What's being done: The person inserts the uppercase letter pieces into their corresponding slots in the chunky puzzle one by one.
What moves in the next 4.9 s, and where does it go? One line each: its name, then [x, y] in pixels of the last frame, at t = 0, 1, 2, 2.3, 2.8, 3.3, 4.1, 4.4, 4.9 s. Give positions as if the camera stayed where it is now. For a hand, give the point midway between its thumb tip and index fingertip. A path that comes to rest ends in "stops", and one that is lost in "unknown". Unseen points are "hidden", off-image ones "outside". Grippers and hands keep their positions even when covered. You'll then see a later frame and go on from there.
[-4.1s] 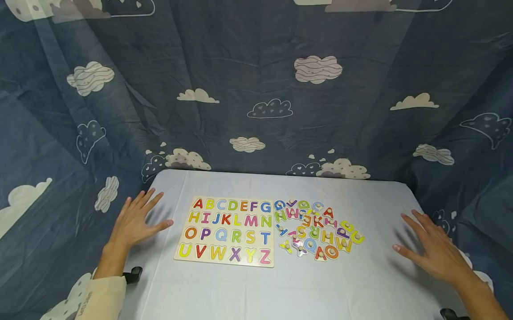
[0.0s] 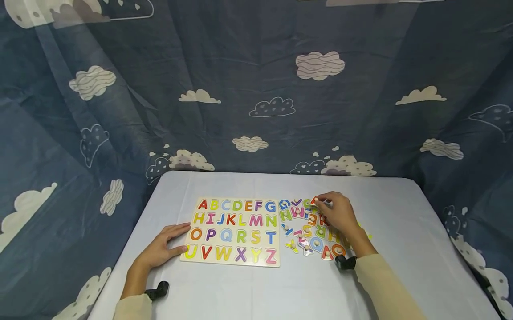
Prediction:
red letter A piece: [315, 202] [241, 201] [203, 206] stops
right hand: [322, 200] [249, 198] [214, 202] [211, 203] [210, 203] [233, 198] [311, 204] [342, 209] [362, 219]

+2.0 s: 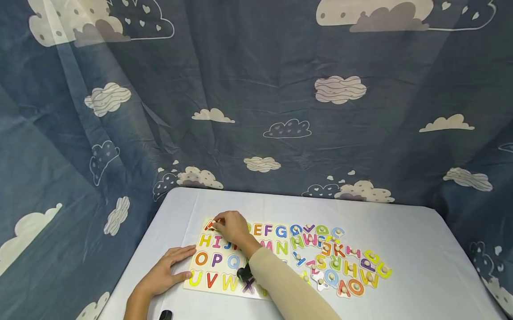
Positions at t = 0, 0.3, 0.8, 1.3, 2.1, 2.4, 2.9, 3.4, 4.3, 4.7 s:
yellow letter B piece: [372, 258] [372, 258] [372, 258] [372, 258] [372, 258] [372, 258] [372, 258] [372, 256] [363, 243] [332, 231]
right hand: [222, 222] [219, 222] [217, 223] [242, 219] [325, 230] [360, 237] [381, 249] [380, 255] [371, 242] [339, 229]

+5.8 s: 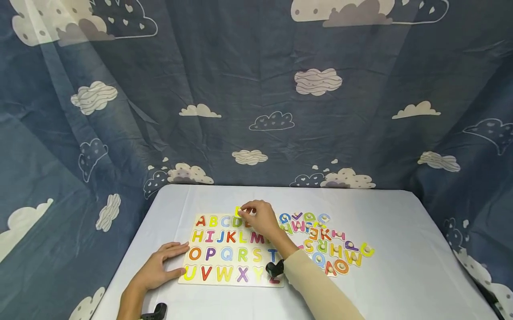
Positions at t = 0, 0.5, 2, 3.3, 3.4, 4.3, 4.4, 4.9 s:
yellow letter B piece: [240, 212] [219, 219] [213, 222] stops
right hand: [247, 211] [229, 216] [238, 215] [335, 214] [335, 215] [333, 216] [333, 216] [332, 211]

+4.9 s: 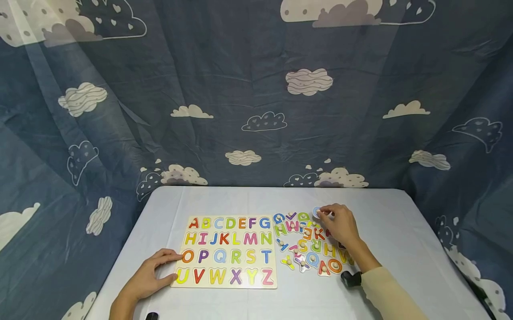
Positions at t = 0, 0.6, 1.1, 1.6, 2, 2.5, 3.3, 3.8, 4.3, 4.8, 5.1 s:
light blue letter C piece: [317, 212] [297, 207] [272, 209] [249, 213] [231, 219] [219, 222] stops
right hand: [325, 211] [305, 206] [279, 207] [256, 211] [240, 216] [227, 220] [226, 221] [229, 221] [271, 215] [309, 212] [313, 213]

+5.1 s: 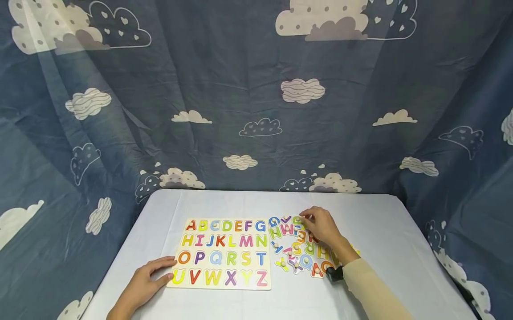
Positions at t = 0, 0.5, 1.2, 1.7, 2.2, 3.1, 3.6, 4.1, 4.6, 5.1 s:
green letter D piece: [297, 220] [298, 221] [298, 215] [276, 212] [247, 218] [227, 224] stops
right hand: [307, 216] [305, 217] [305, 212] [282, 211] [254, 216] [234, 223] [234, 223] [239, 222] [268, 218] [296, 226]

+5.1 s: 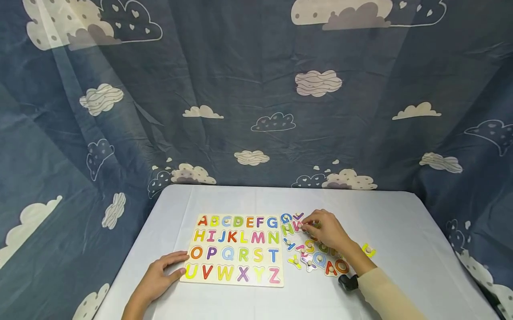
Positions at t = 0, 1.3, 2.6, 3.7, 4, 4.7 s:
orange letter E piece: hidden [312, 231] [263, 218] [249, 221] stops
right hand: [309, 224] [319, 233] [269, 217] [256, 220] [256, 221] [271, 212]

